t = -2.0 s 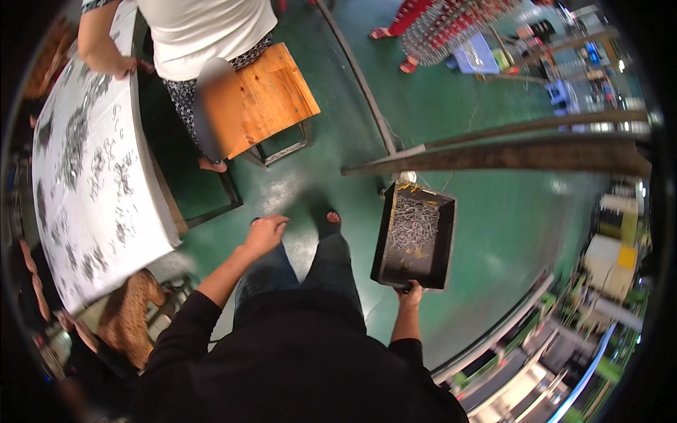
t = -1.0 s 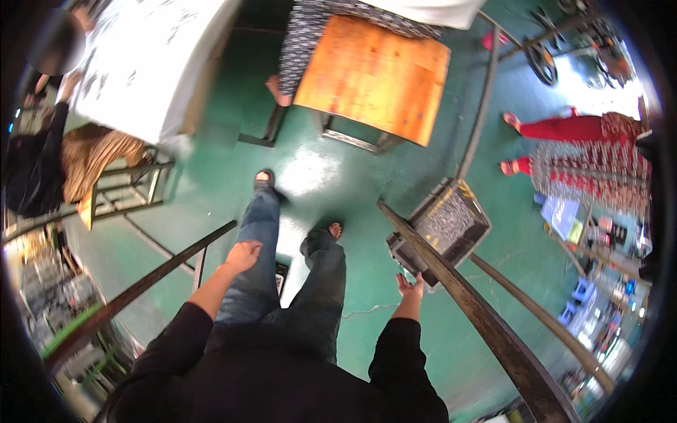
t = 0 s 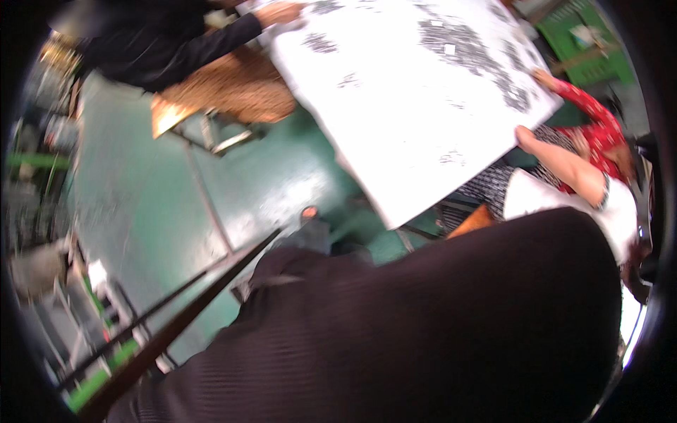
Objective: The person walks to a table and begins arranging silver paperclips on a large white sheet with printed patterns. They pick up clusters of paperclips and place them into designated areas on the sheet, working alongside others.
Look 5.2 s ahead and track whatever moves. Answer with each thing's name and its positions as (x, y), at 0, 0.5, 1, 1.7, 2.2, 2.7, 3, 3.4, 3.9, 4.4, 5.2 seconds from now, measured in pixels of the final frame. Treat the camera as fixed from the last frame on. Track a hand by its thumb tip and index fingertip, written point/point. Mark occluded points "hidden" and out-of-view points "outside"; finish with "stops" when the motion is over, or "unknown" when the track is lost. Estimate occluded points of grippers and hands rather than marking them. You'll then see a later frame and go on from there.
left hand: (498, 388)/(506, 383) (344, 134)/(355, 127) (314, 77)/(321, 70) (299, 45)/(305, 37) (352, 79)/(367, 66) (390, 76)/(405, 69) (431, 101)/(448, 98) (429, 82)/(439, 79) (408, 69)/(419, 66) (391, 71)/(406, 66) (363, 113)/(375, 107)
right hand: (421, 261)/(419, 258) (477, 262)/(476, 259) (346, 102)/(353, 88) (363, 98)/(365, 91) (398, 118)/(401, 112) (403, 110)/(423, 107) (429, 113)/(445, 113) (488, 142)/(494, 137) (464, 137)/(466, 140) (469, 129)/(471, 131) (402, 201)/(406, 201)

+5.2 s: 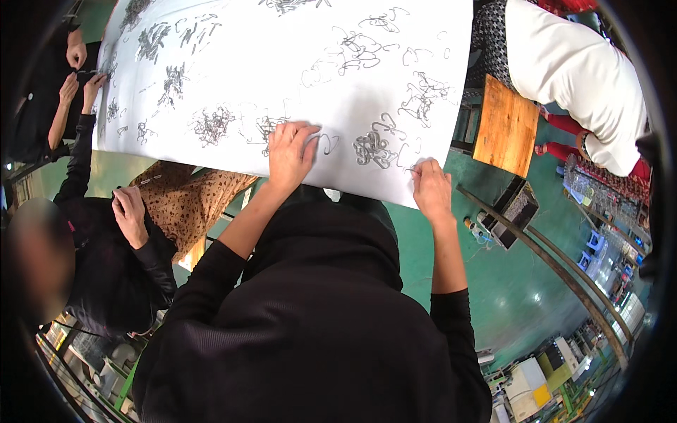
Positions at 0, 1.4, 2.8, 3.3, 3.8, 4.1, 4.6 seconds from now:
tangled clump of wire hooks: (134, 11) (134, 11) (134, 11) outside outside outside (129, 1)
left hand: (313, 141)/(317, 128) (299, 143)/(309, 134) (286, 100)/(290, 87) (159, 1)/(139, 2) outside outside outside
right hand: (415, 173)/(419, 170) (420, 90)/(422, 84) (366, 37)/(364, 27) (359, 50)/(373, 34) stops

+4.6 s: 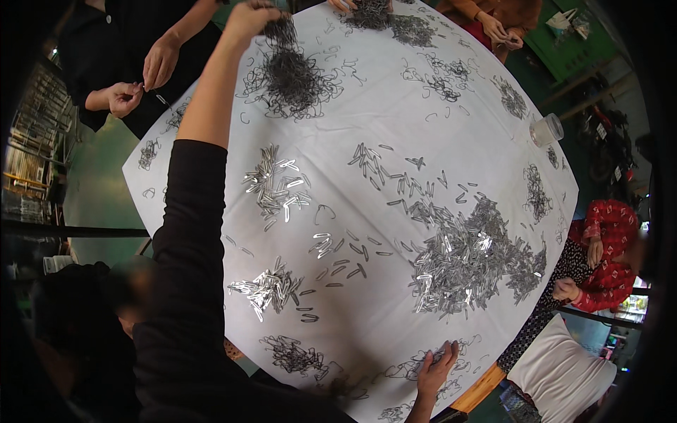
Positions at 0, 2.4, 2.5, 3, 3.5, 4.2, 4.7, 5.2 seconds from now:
tangled clump of wire hooks: (287, 61) (420, 88) (489, 199) outside outside outside outside outside
right hand: (431, 354)/(448, 343) (440, 351)/(454, 342) (443, 354)/(456, 345) (452, 361)/(434, 343) (450, 364)/(445, 354) (463, 364)/(457, 348) (486, 367)/(472, 348) (478, 353)/(467, 343)

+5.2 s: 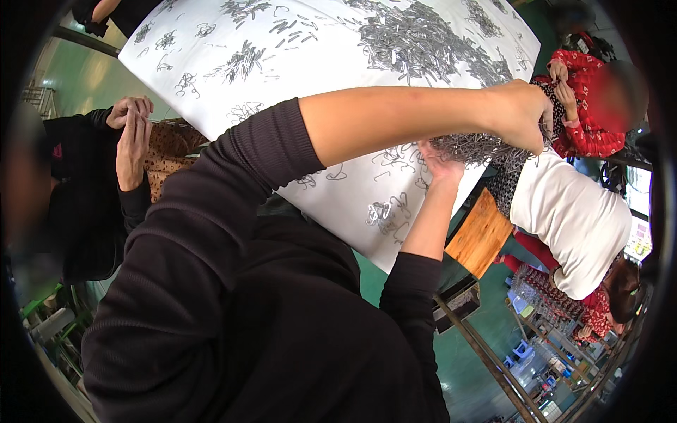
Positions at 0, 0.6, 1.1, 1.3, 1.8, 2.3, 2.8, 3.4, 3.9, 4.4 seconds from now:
tangled clump of wire hooks: (484, 146) (472, 133) (471, 132) (484, 129) (483, 128) (490, 118) (496, 18) hidden hidden hidden
left hand: (532, 154)/(540, 131) (519, 143)/(526, 124) (527, 142)/(536, 121) (540, 142)/(547, 119) (532, 138)/(539, 118) (536, 127)/(542, 105) (555, 23)/(555, 13) unknown
right hand: (462, 139)/(446, 126) (483, 149)/(459, 126) (495, 159)/(473, 143) (480, 161)/(466, 150) (468, 138)/(453, 120) (482, 164)/(456, 143) (434, 150)/(430, 150) (426, 139)/(422, 136) (421, 153)/(416, 150) (401, 151)/(397, 150)

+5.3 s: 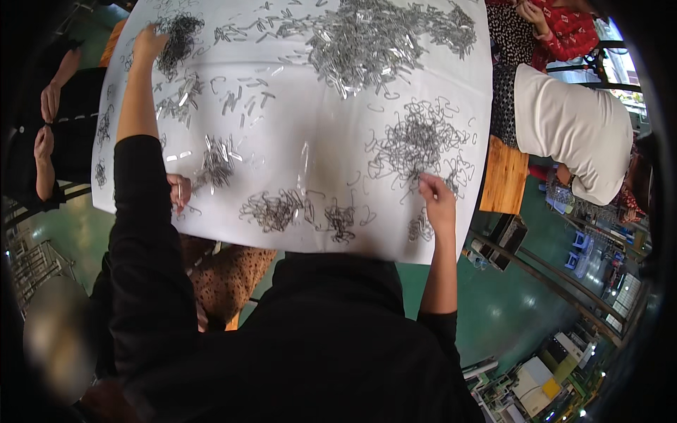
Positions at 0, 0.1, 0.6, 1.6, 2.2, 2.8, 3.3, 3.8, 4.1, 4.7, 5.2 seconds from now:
tangled clump of wire hooks: (179, 40) (181, 42) (198, 56) (198, 56) hidden hidden hidden hidden hidden hidden hidden
small chain of linked metal clips and hooks: hidden hidden hidden hidden hidden hidden (381, 145) (357, 168) (357, 173) (365, 171) (350, 154)
left hand: (166, 34)/(159, 23) (198, 20)/(191, 6) (343, 144)/(349, 134) (330, 114)/(335, 100) (319, 97)/(319, 91) (307, 116)/(306, 114) (330, 159)/(326, 150) (349, 175)/(347, 172) (352, 176)/(349, 174) (329, 139)/(325, 135) (343, 149)/(343, 144)
right hand: (421, 183)/(422, 176) (409, 161)/(409, 154) (368, 123)/(372, 118) (392, 215)/(395, 211) (382, 203)/(384, 201) (372, 150)/(376, 147) (379, 145)/(378, 143) (363, 166)/(358, 164) (363, 163)/(359, 162) (366, 169)/(365, 168) (354, 162)/(356, 160)

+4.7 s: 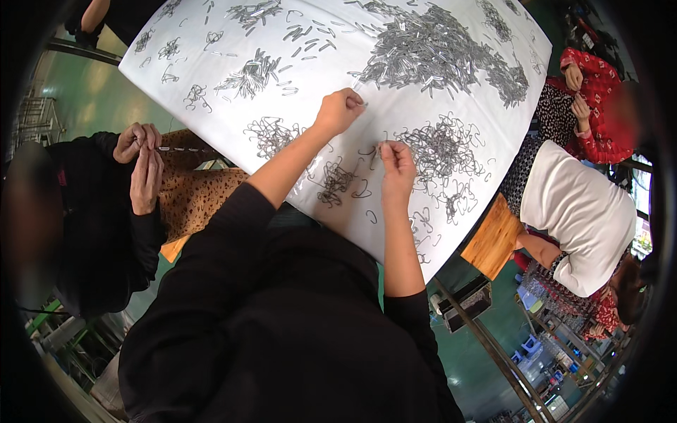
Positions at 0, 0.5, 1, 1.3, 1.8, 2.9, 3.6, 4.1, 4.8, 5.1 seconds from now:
small chain of linked metal clips and hooks: (382, 147) (378, 122) (349, 104) (365, 107) (392, 103) (383, 105) (357, 90) (384, 102) (426, 111) (420, 117)
left hand: (361, 110)/(359, 105) (376, 111)/(376, 110) (350, 101)/(351, 97) (354, 110)/(355, 102) (353, 96)/(354, 78) (384, 91)/(384, 87) (358, 83)/(357, 81) (372, 104)/(375, 94) (365, 86)/(370, 85) (392, 87)/(395, 85)
right hand: (384, 145)/(383, 146) (377, 132)/(379, 132) (367, 146)/(372, 143) (371, 113)/(377, 111) (395, 104)/(404, 106) (408, 135)/(411, 132) (369, 126)/(375, 127) (395, 99)/(405, 100) (427, 116)/(439, 120) (418, 123)/(431, 125)

